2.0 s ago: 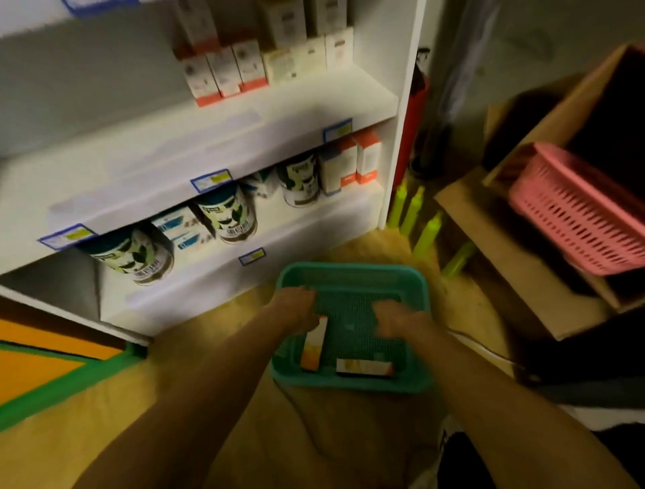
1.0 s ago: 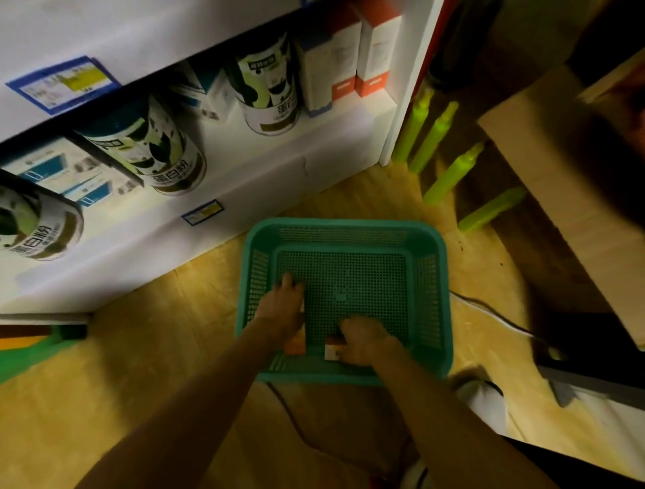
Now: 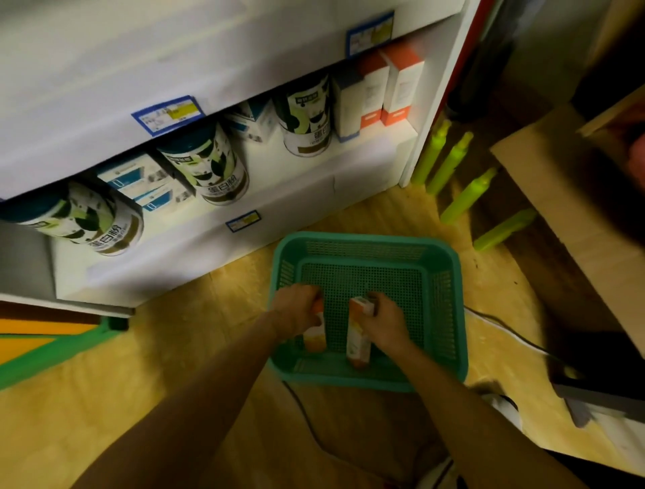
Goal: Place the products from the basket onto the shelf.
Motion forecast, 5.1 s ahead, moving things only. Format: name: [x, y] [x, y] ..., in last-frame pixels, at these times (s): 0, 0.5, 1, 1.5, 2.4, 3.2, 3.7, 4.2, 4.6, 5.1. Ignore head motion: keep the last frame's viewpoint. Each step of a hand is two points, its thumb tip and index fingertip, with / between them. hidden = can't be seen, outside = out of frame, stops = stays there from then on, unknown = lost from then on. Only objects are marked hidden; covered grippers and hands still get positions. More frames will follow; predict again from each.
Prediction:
orange and white carton: [314, 325] [285, 280] outside hidden hidden hidden hidden hidden hidden hidden
orange and white carton: [359, 331] [352, 257] [161, 79] hidden hidden hidden hidden hidden hidden hidden
left hand: [320, 318]/[320, 302] [291, 269]/[283, 252] outside unknown
right hand: [355, 306]/[365, 295] [357, 232]/[360, 215] outside unknown

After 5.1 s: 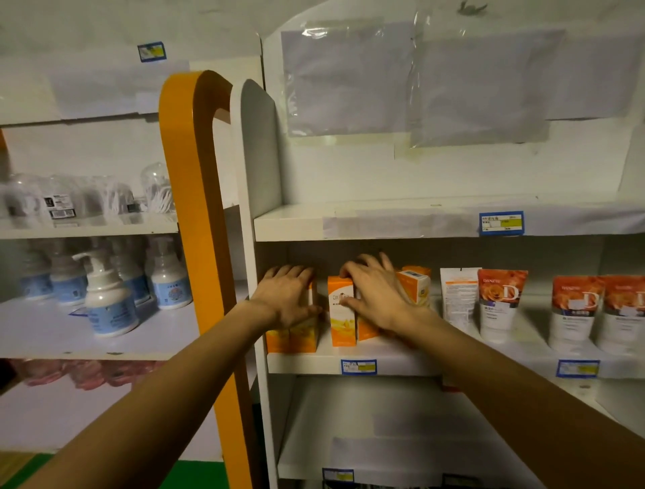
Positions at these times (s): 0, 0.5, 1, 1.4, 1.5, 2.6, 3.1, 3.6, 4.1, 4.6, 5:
orange and white carton: [342, 311] [362, 299] [364, 302] [356, 301] [361, 310] [359, 319] [333, 310] [350, 312] [347, 307] [338, 292] [353, 286]
orange and white carton: hidden hidden hidden hidden hidden hidden [382, 304] [396, 297] [392, 302] stops
right hand: [340, 297]/[341, 273] [362, 292]/[361, 263] [361, 290]/[359, 259] [351, 316]/[343, 283] [355, 308]/[347, 270] [365, 297]/[362, 261] [327, 331]/[323, 309] [351, 325]/[351, 311] [351, 322]/[356, 304] [342, 311]/[351, 287] [333, 314]/[359, 277]

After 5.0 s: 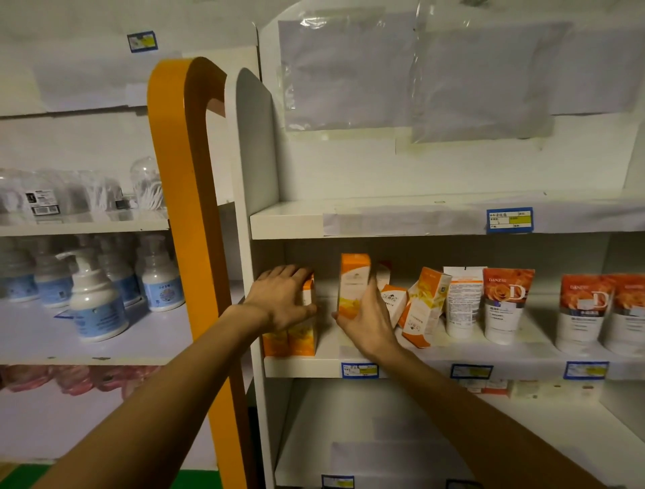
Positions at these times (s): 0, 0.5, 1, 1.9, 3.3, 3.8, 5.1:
orange and white carton: [354, 285] [332, 306] [328, 304] [328, 304] hidden hidden hidden
orange and white carton: [393, 303] [393, 303] [368, 334] [365, 314] [327, 310] [329, 317] [329, 317]
orange and white carton: [383, 277] [383, 277] [383, 277] [383, 277] [383, 277] [368, 307] [351, 298]
left hand: [321, 303]/[311, 265] [323, 307]/[319, 263] [323, 311]/[320, 264] [323, 310]/[320, 264] [331, 287]/[317, 262] [342, 288]/[333, 263] [344, 288]/[332, 266]
right hand: [332, 315]/[359, 276] [323, 314]/[336, 276] [349, 294]/[356, 261] [354, 317]/[354, 268] [327, 332]/[335, 292] [364, 288]/[376, 269] [357, 285]/[358, 260]

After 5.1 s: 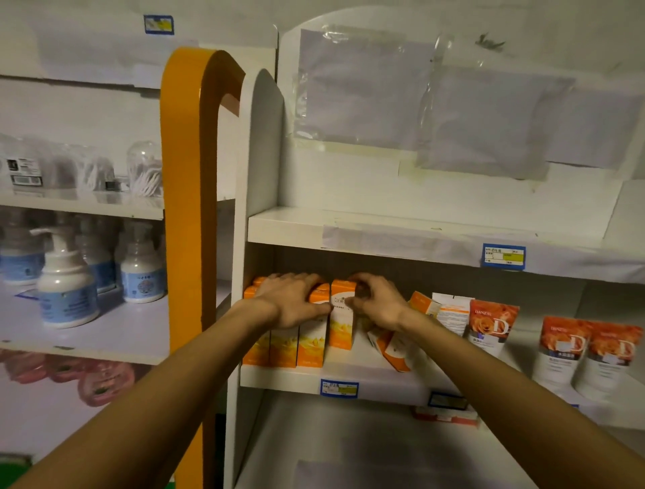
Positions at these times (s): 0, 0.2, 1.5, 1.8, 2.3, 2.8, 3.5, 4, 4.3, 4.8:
orange and white carton: hidden hidden [381, 322] [374, 318] [371, 322] [381, 303] [373, 325] [367, 331] [348, 331] [341, 328]
left hand: [334, 303]/[324, 279] [335, 303]/[325, 282] [345, 298]/[343, 280] [344, 293]/[340, 276] [341, 296]/[340, 281] [346, 296]/[339, 285] [362, 299]/[340, 286] [358, 321]/[342, 293] [357, 329]/[344, 295] [316, 332]/[321, 297]
right hand: [346, 301]/[349, 276] [352, 300]/[348, 279] [397, 335]/[386, 310] [375, 333]/[374, 308] [370, 331]/[380, 318] [380, 319]/[395, 302] [373, 334]/[381, 325] [365, 345]/[373, 324] [347, 345]/[356, 322] [328, 331]/[340, 311]

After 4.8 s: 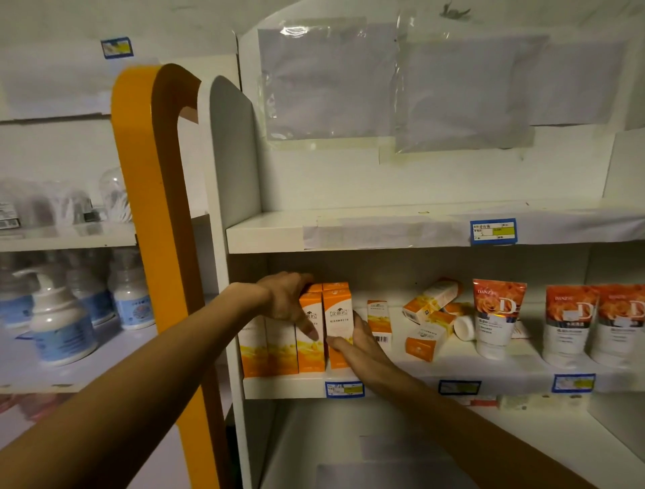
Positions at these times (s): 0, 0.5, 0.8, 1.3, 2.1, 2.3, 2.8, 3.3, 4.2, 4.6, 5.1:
orange and white carton: [379, 322] [379, 322] [379, 322] [379, 320] [375, 333] [380, 314] [364, 320] stops
orange and white carton: [430, 300] [430, 300] [430, 300] [430, 300] [430, 300] [430, 300] [430, 300] [430, 300] [426, 301] [404, 284] [400, 309]
left hand: [313, 336]/[315, 298] [317, 341]/[319, 300] [351, 334]/[341, 275] [346, 331]/[342, 282] [347, 329]/[339, 273] [347, 329]/[340, 275] [347, 331]/[349, 274] [366, 318]/[352, 269] [372, 318]/[364, 277] [371, 328]/[363, 276] [357, 338]/[362, 275]
right hand: [326, 332]/[337, 309] [330, 331]/[337, 321] [371, 334]/[362, 302] [365, 315]/[383, 311] [372, 333]/[382, 308] [380, 325]/[391, 294] [363, 333]/[363, 308] [372, 339]/[363, 310] [415, 299]/[445, 292] [395, 293]/[406, 278] [398, 318]/[402, 294]

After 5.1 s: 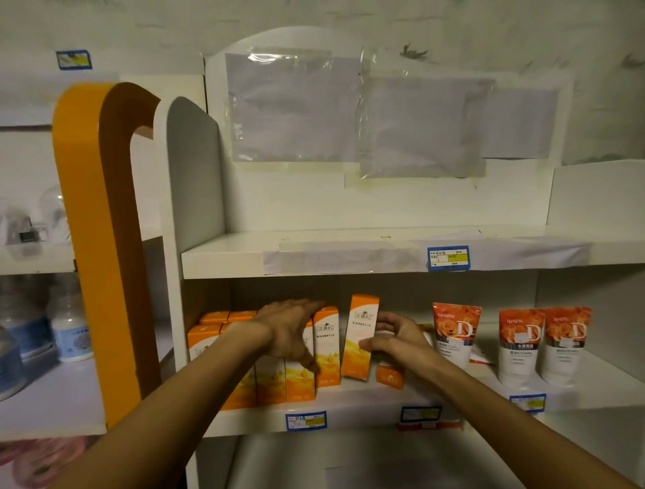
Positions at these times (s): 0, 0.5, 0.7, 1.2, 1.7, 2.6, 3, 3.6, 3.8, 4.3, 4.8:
orange and white carton: [391, 371] [391, 371] [391, 371] [391, 371] [388, 365] [370, 354] [356, 339] [354, 344] stops
orange and white carton: [360, 337] [353, 352] [353, 346] [328, 355] stops
left hand: [319, 366]/[326, 300] [323, 363]/[325, 299] [323, 366]/[325, 301] [332, 360]/[325, 300] [329, 354]/[327, 301] [328, 354]/[326, 301] [328, 354]/[328, 301] [333, 356]/[328, 304] [349, 344]/[327, 297] [367, 329]/[356, 291] [364, 345]/[355, 301]
right hand: [361, 344]/[366, 318] [358, 366]/[357, 335] [358, 356]/[359, 326] [329, 357]/[329, 335] [372, 347]/[394, 330] [372, 359]/[383, 328] [360, 322]/[363, 295] [350, 336]/[348, 319] [364, 336]/[375, 305] [419, 329]/[406, 305] [427, 394]/[413, 365]

